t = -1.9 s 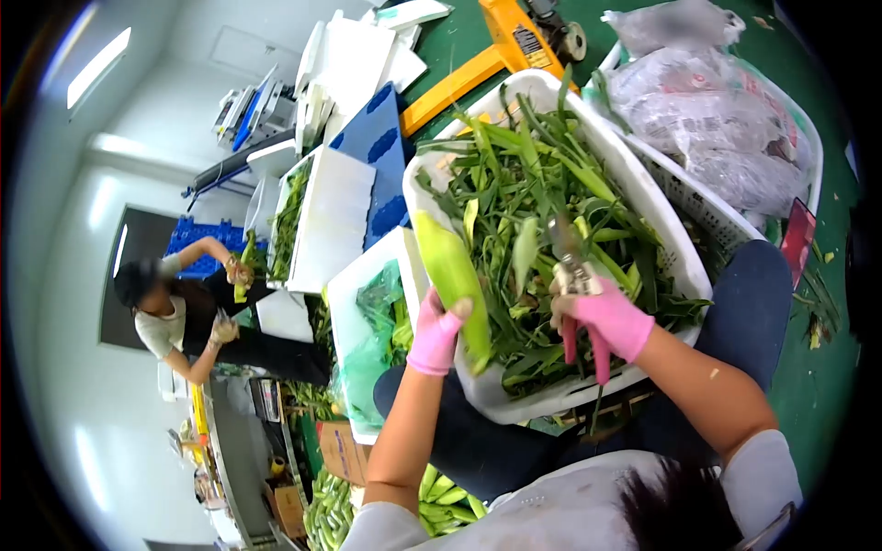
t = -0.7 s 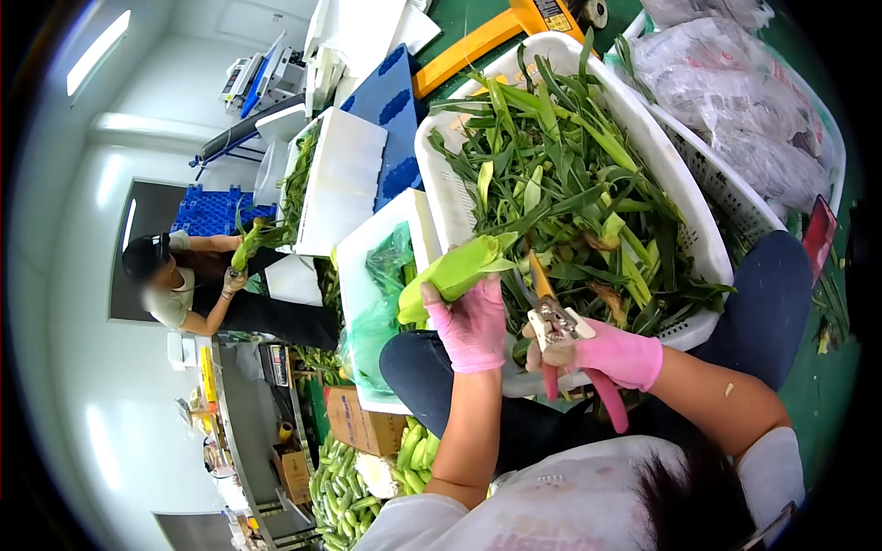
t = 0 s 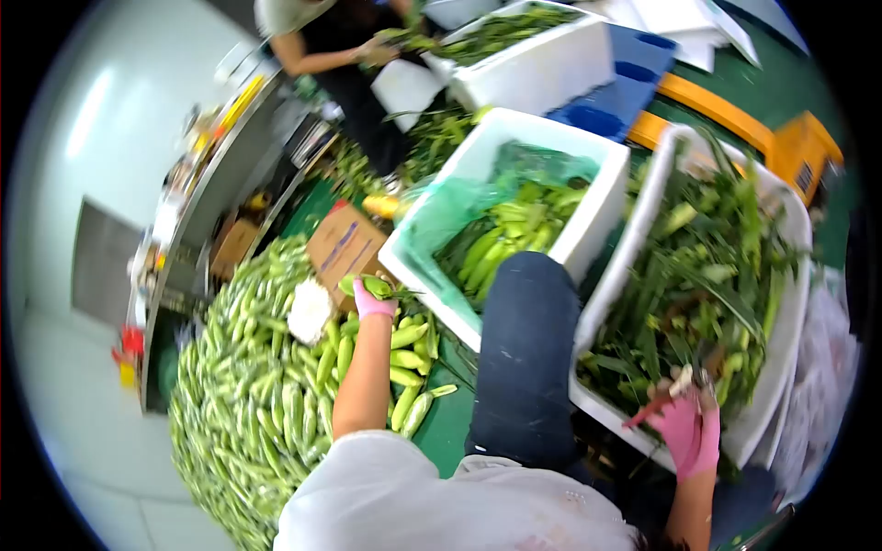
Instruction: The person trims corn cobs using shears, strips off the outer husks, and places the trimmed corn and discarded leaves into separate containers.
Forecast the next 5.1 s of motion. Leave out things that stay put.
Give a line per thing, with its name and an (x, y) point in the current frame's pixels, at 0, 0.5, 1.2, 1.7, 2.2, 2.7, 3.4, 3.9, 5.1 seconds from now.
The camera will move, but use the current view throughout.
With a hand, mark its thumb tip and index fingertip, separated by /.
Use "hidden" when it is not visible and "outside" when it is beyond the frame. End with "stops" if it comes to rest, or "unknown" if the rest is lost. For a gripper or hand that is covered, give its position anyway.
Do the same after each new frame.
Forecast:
pink-handled shears: (685, 384) (658, 382) (706, 369) (745, 379) (744, 374) (785, 386) (754, 379) (730, 394) (712, 403)
green corn cob: hidden (476, 250) (532, 180) (727, 342) (713, 325) (724, 347) (746, 318) (704, 358) (681, 363)
left hand: (354, 275)/(367, 270) (501, 237)/(493, 235) (538, 214)/(524, 191) (716, 373)/(730, 328) (716, 353)/(722, 316) (728, 365)/(729, 330) (729, 346)/(732, 307) (698, 386)/(721, 338) (677, 375)/(684, 372)
right hand: (710, 389)/(681, 372) (688, 367)/(661, 370) (690, 389)/(696, 346) (723, 396)/(761, 361) (737, 383)/(741, 372) (774, 393)/(790, 375) (731, 395)/(752, 361) (711, 413)/(742, 370) (692, 430)/(697, 405)

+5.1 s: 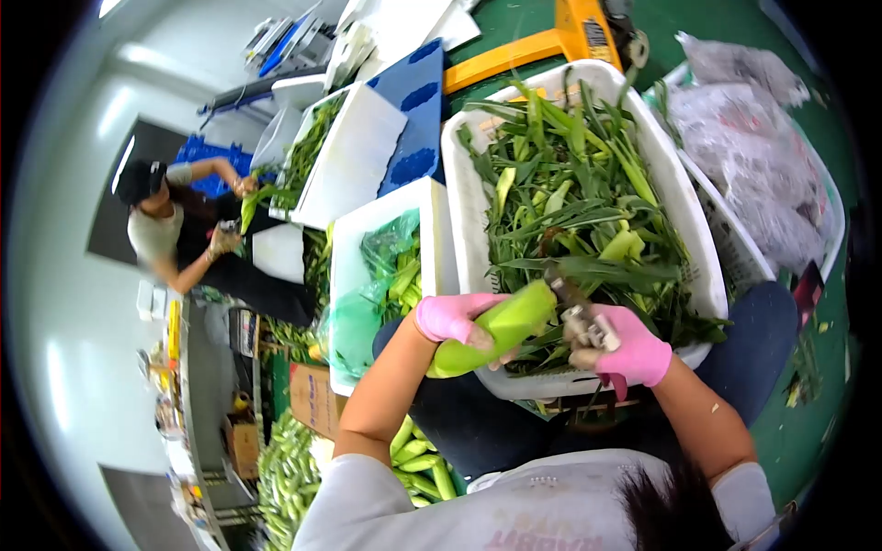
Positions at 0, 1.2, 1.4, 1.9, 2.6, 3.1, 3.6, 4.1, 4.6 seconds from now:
pink-handled shears: (584, 322) (541, 340) (519, 327) (589, 264) (606, 293) (604, 280) (658, 219) (613, 283) (598, 305)
green corn cob: hidden (421, 322) (418, 318) (318, 215) (554, 264) (518, 287) (557, 275) (576, 273) (541, 294)
left hand: (482, 346)/(529, 324) (423, 343)/(411, 341) (427, 329)/(419, 334) (340, 243)/(352, 234) (539, 336)/(540, 271) (511, 316)/(533, 286) (546, 307)/(552, 263) (561, 285)/(579, 252) (548, 278)/(543, 244)
right hand: (577, 361)/(573, 334) (545, 366)/(537, 350) (524, 368)/(509, 337) (569, 307)/(571, 256) (604, 318)/(608, 259) (593, 306)/(587, 298) (654, 237)/(661, 210) (596, 321)/(603, 269) (582, 344)/(592, 279)

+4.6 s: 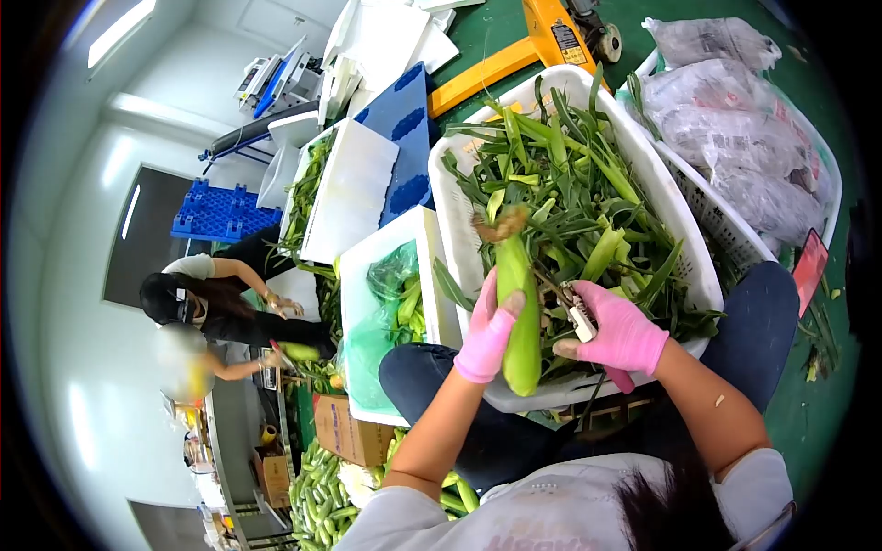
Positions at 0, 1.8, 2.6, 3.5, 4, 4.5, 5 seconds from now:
pink-handled shears: (577, 315) (593, 317) (557, 183) (598, 266) (591, 277) (583, 290) (582, 286)
green corn cob: (518, 311) (397, 460) hidden hidden hidden hidden hidden
green corn cob: hidden (410, 361) (414, 350) (529, 216) (544, 251) (563, 300) (517, 262)
left hand: (520, 296)/(519, 263) (384, 457)/(392, 451) (421, 361)/(410, 359) (526, 276)/(518, 220) (536, 301)/(543, 252) (542, 332)/(544, 290) (506, 255)/(504, 239)
right hand: (563, 355)/(572, 290) (597, 337)/(606, 316) (558, 196)/(560, 184) (577, 306)/(587, 249) (595, 300)/(595, 263) (583, 327)/(584, 289) (565, 322)/(571, 278)

